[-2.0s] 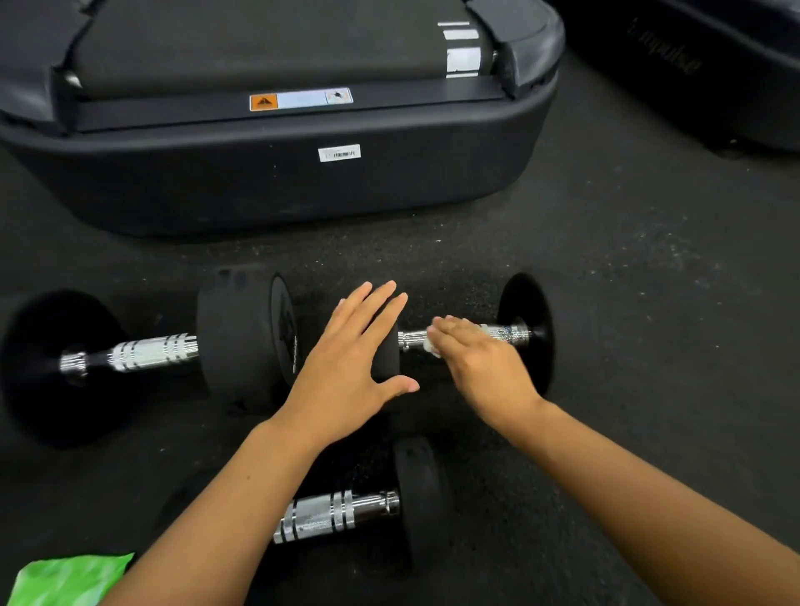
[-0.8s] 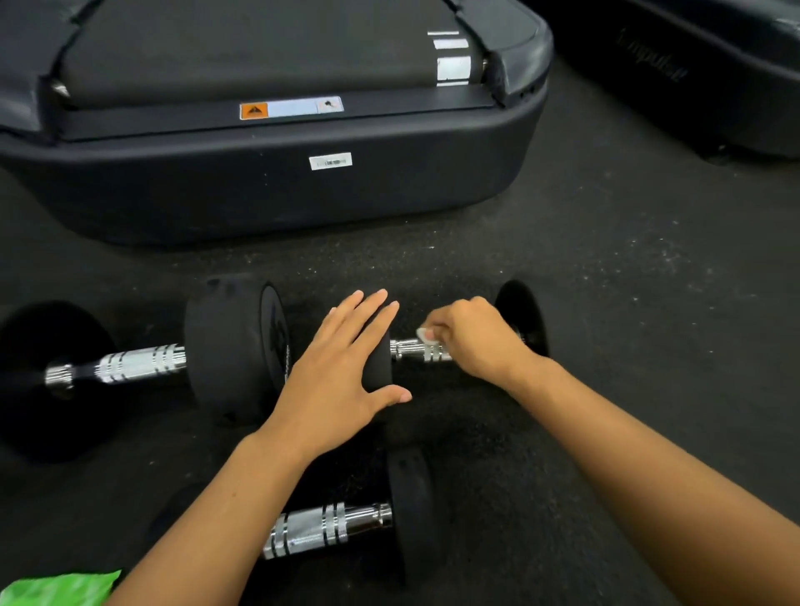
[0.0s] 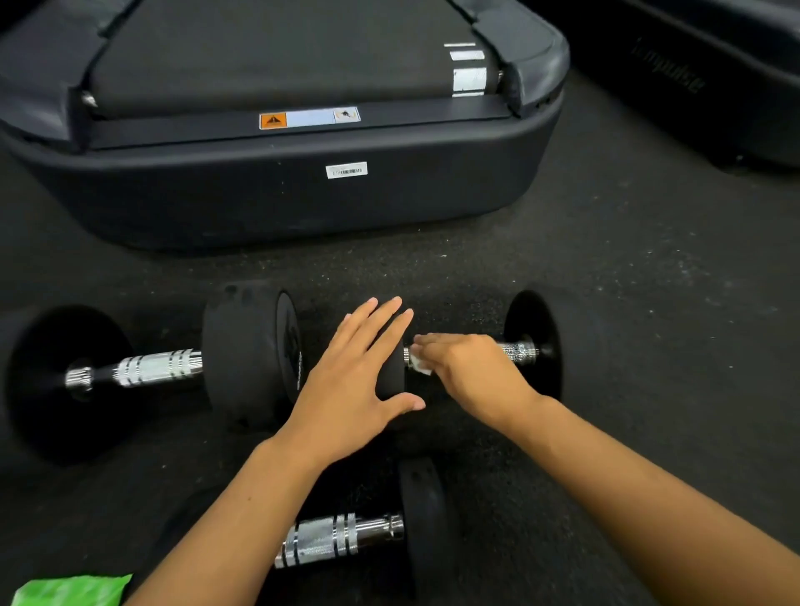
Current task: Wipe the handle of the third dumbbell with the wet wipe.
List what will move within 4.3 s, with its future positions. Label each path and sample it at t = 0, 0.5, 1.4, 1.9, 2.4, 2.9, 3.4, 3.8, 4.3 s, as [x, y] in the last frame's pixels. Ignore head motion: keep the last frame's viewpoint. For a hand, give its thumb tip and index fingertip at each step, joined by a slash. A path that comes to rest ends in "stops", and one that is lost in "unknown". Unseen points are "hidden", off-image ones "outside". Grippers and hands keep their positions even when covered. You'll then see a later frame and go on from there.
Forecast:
white wet wipe: [420, 364] [435, 359] [419, 361] [409, 360] [457, 359] [476, 363] [493, 351] [484, 355] [494, 350]
left hand: [429, 396]/[415, 301] [429, 400]/[414, 302] [427, 402]/[411, 302] [425, 400]/[408, 302] [426, 403]/[409, 304] [449, 386]/[430, 302] [486, 352]/[484, 336] [457, 383]/[475, 345] [474, 350]/[494, 326]
right hand: [427, 367]/[414, 354] [437, 353]/[426, 348] [424, 363]/[416, 355] [417, 372]/[406, 349] [478, 367]/[459, 355] [475, 375]/[460, 366] [538, 334]/[537, 295] [540, 343]/[540, 298] [541, 349]/[541, 302]

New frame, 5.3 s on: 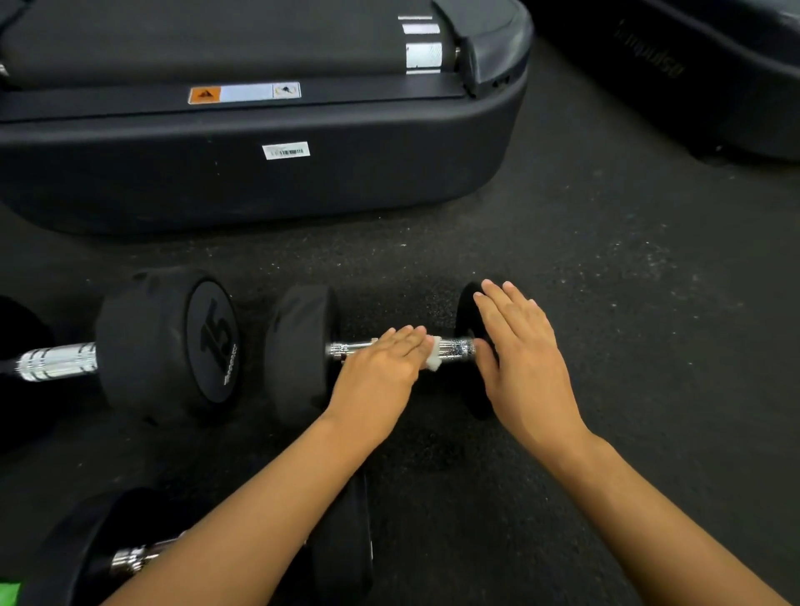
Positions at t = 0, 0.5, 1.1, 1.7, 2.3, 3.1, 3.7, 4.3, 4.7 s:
white wet wipe: [432, 354] [462, 340] [463, 356] [467, 334] [465, 352] [463, 339] [467, 346] [464, 334] [448, 349]
left hand: [408, 364]/[423, 340] [462, 335]/[464, 338] [446, 360]/[458, 343] [450, 335]/[453, 337] [449, 361]/[460, 340] [454, 337]/[460, 328] [452, 364]/[461, 346] [453, 325]/[459, 335] [434, 361]/[437, 338]

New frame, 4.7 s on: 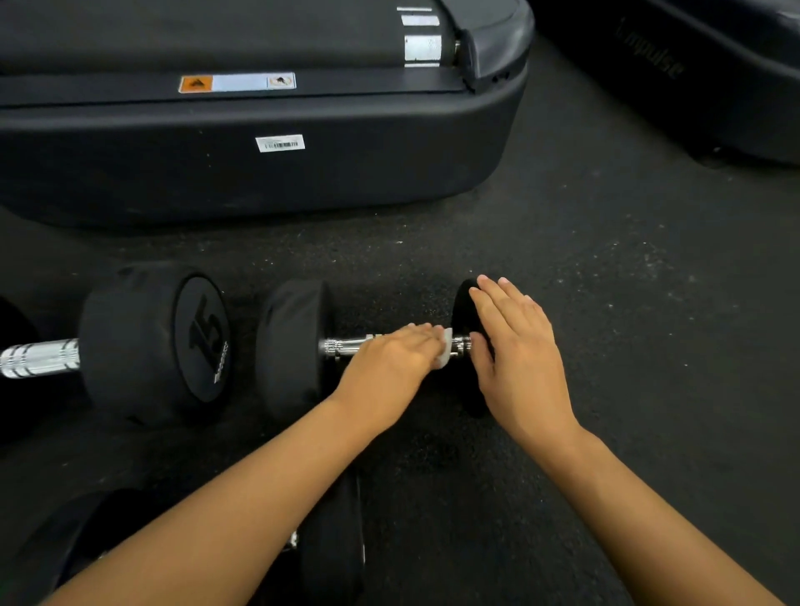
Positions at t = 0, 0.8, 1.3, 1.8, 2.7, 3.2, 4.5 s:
white wet wipe: [444, 349] [461, 335] [446, 332] [447, 342] [435, 333] [382, 338] [339, 344]
left hand: [430, 361]/[433, 337] [457, 327]/[455, 331] [450, 319]/[444, 328] [446, 350]/[448, 342] [429, 343]/[444, 287] [370, 360]/[365, 274] [343, 391]/[337, 293]
right hand: [477, 335]/[478, 290] [477, 329]/[477, 286] [480, 328]/[479, 288] [478, 332]/[478, 289] [462, 338]/[468, 286] [407, 361]/[402, 335] [351, 348]/[338, 336]

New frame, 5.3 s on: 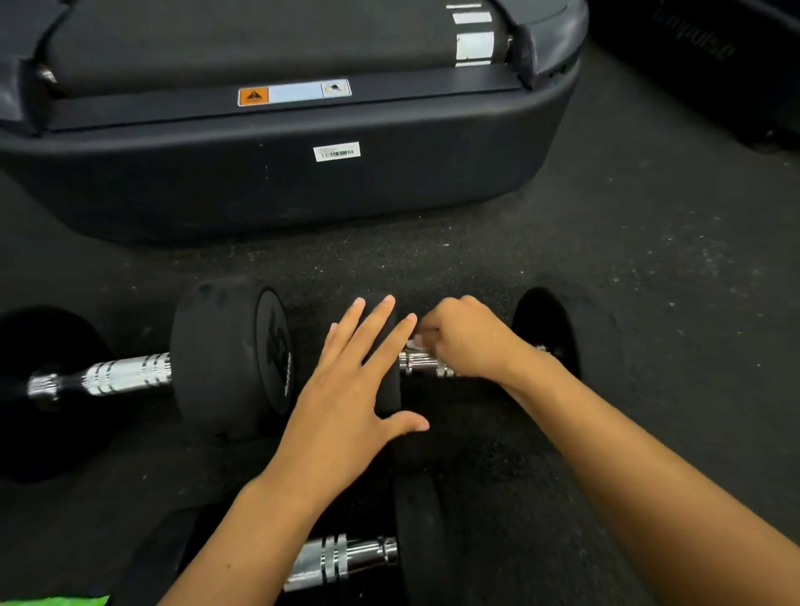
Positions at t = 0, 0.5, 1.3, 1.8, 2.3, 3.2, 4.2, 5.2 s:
white wet wipe: [416, 344] [406, 360] [406, 360] [420, 347] [416, 349] [408, 358] [436, 340] [421, 362]
right hand: [414, 334]/[415, 345] [413, 362]/[409, 356] [424, 379]/[407, 351] [419, 340]/[425, 348] [414, 334]/[414, 344] [424, 376]/[414, 343] [444, 332]/[433, 337] [458, 371]/[418, 338]

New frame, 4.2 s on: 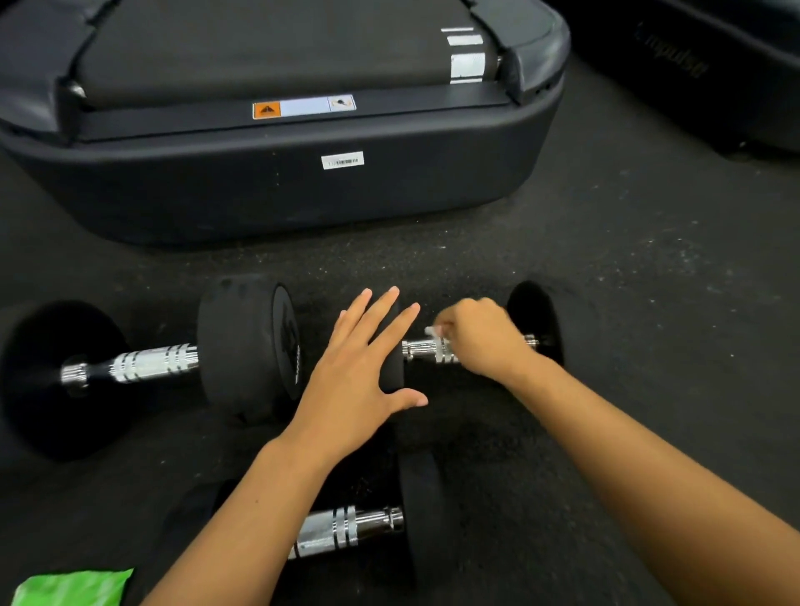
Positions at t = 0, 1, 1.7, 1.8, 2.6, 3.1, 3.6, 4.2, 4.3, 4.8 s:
white wet wipe: [435, 332] [421, 352] [438, 344] [452, 344] [464, 358] [507, 325] [516, 338] [523, 328] [525, 339] [513, 345]
left hand: [430, 395]/[421, 297] [429, 396]/[422, 296] [431, 400]/[422, 298] [431, 400]/[422, 299] [438, 394]/[424, 301] [491, 344]/[491, 318] [495, 343]/[524, 321] [512, 323]/[513, 335] [523, 339]/[527, 335] [497, 356]/[506, 337]
right hand: [443, 325]/[432, 330] [455, 359]/[419, 329] [436, 338]/[437, 347] [456, 339]/[452, 341] [492, 366]/[461, 348] [528, 334]/[524, 307] [551, 332]/[557, 288] stops

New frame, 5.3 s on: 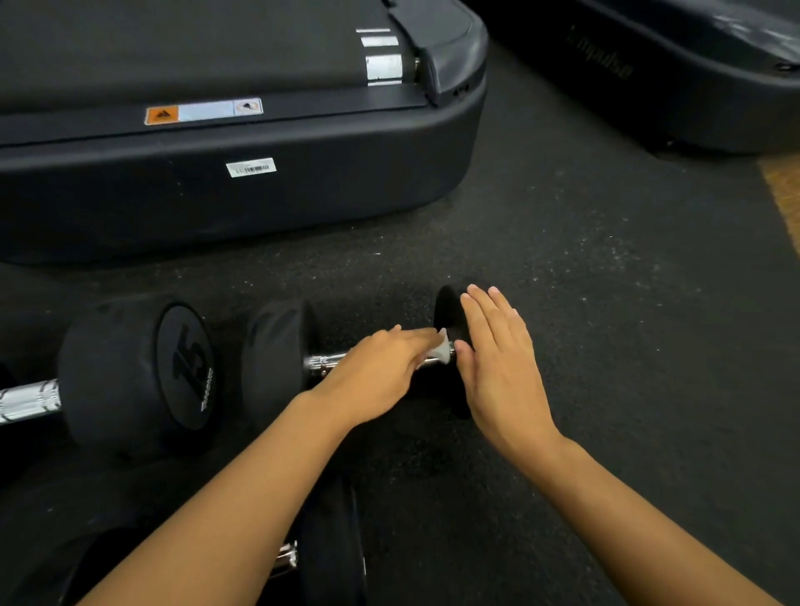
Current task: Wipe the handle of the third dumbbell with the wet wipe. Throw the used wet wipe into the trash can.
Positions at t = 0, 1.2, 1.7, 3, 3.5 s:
white wet wipe: [440, 347] [432, 358] [448, 349] [153, 508] hidden
left hand: [422, 352]/[447, 332] [411, 370]/[427, 343] [439, 352]/[448, 340] outside/[170, 443] unknown
right hand: [461, 335]/[468, 294] [461, 338]/[467, 295] [462, 334]/[467, 293] [198, 517]/[183, 527] unknown

